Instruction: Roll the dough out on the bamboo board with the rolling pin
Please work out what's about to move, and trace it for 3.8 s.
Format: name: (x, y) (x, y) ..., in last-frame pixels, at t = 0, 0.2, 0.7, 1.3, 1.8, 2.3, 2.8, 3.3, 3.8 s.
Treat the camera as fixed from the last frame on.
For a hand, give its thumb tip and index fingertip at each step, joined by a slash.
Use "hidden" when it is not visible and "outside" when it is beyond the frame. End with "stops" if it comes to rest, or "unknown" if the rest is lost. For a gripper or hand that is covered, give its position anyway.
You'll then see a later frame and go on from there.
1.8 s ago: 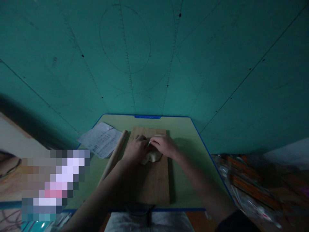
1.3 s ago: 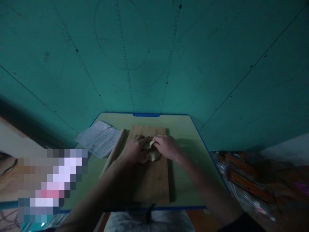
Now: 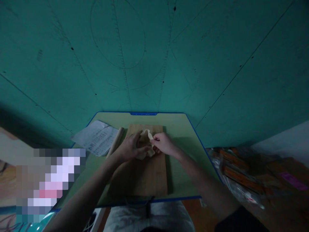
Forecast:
pale dough: (146, 144) (147, 143) (151, 138) (142, 139) (137, 142) (139, 144) (146, 142) (147, 143) (146, 149)
left hand: (150, 148)/(146, 135) (153, 151)/(146, 137) (148, 142)/(150, 135) (137, 148)/(137, 147) (126, 146)/(130, 144) (127, 147)/(136, 144) (137, 159)/(137, 150) stops
right hand: (149, 141)/(151, 146) (142, 137)/(147, 142) (157, 137)/(156, 133) (135, 154)/(132, 139) (135, 143)/(136, 144) (136, 149)/(134, 144) (141, 142)/(143, 141) (143, 141)/(145, 140) (142, 152)/(137, 149)

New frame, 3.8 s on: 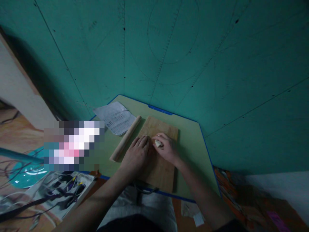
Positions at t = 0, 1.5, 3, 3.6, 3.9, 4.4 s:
pale dough: (158, 142) (184, 138) (180, 146) (180, 146) (181, 147) (181, 149)
left hand: (149, 148)/(151, 141) (152, 150)/(153, 143) (158, 152)/(161, 151) (158, 152)/(160, 147) (154, 147)/(156, 145) (157, 143)/(156, 145)
right hand: (154, 144)/(150, 139) (182, 133)/(183, 131) (180, 140)/(182, 139) (180, 141)/(181, 139) (179, 141)/(181, 139) (184, 141)/(186, 139)

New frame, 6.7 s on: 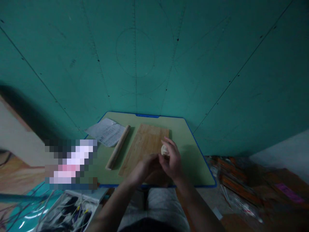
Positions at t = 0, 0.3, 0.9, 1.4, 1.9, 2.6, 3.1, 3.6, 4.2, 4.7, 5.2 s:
pale dough: (165, 151) (169, 151) (164, 156) (157, 169) (161, 164) (156, 164) (150, 153) (156, 160) (151, 162) hidden hidden
left hand: (159, 154)/(165, 160) (150, 150)/(161, 159) (162, 161)/(163, 153) (158, 159)/(160, 164) (157, 160)/(158, 168) (153, 149)/(149, 164) (141, 145)/(140, 160) (147, 159)/(153, 156) (144, 152)/(149, 159) (144, 151)/(150, 152) (149, 155)/(153, 153)
right hand: (158, 154)/(160, 142) (164, 147)/(162, 149) (170, 145)/(161, 139) (145, 181)/(151, 150) (164, 149)/(160, 154) (161, 151)/(159, 162) (154, 160)/(161, 140) (150, 168)/(151, 145) (143, 159)/(140, 158) (135, 162)/(140, 172) (136, 157)/(141, 140)

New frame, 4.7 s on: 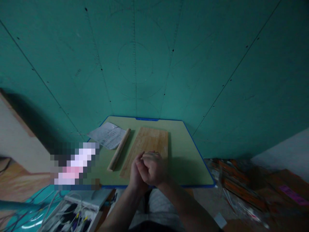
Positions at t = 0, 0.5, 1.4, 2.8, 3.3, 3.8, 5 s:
pale dough: hidden hidden hidden (142, 163) (151, 152) (150, 144) (156, 150)
bamboo cutting board: (149, 153) (149, 153) (149, 153) (149, 153) (149, 153) (149, 155) (150, 160)
left hand: (144, 152)/(149, 153) (148, 155)/(152, 153) (134, 150)/(149, 151) (142, 147)/(143, 154) (143, 155)/(154, 155) (144, 192)/(147, 195) (155, 203)/(158, 206)
right hand: (136, 161)/(141, 171) (137, 157)/(141, 141) (134, 178)/(133, 159) (157, 157)/(153, 149) (151, 145)/(151, 150) (150, 142)/(147, 142) (150, 151)/(152, 152)

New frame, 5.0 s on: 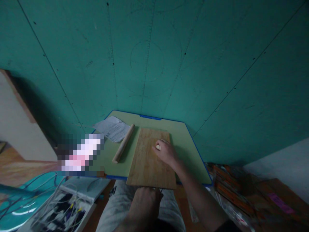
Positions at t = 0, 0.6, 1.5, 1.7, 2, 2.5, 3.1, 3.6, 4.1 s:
pale dough: (159, 147) (154, 140) (143, 146) (144, 144) (145, 140) (143, 137) (146, 146) (144, 139) (148, 141)
bamboo cutting board: (153, 156) (145, 149) stops
left hand: (156, 196)/(158, 199) (149, 183)/(149, 187) (148, 185)/(150, 190) (147, 187)/(150, 193) (146, 190)/(151, 192) (143, 186)/(149, 186) (144, 186)/(149, 186) unknown
right hand: (153, 147)/(156, 148) (152, 141)/(150, 143) (140, 143)/(141, 142) (137, 138)/(139, 135) (142, 127)/(141, 126) (139, 141)/(138, 140) (141, 144)/(143, 146) (141, 127)/(140, 126) (145, 143)/(146, 140)

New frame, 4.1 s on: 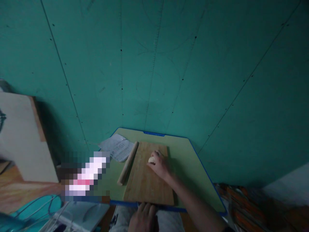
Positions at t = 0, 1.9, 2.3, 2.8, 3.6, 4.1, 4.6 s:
pale dough: (153, 160) (150, 159) (158, 170) (160, 169) (163, 167) (158, 160) (154, 155)
left hand: (148, 215)/(155, 213) (148, 218)/(156, 219) (149, 215)/(156, 218) (151, 221)/(157, 219) stops
right hand: (149, 162)/(150, 159) (149, 160)/(146, 159) (158, 165)/(153, 164) (136, 156)/(139, 153) (158, 167)/(157, 164) (136, 168)/(140, 162) (152, 146)/(149, 146)

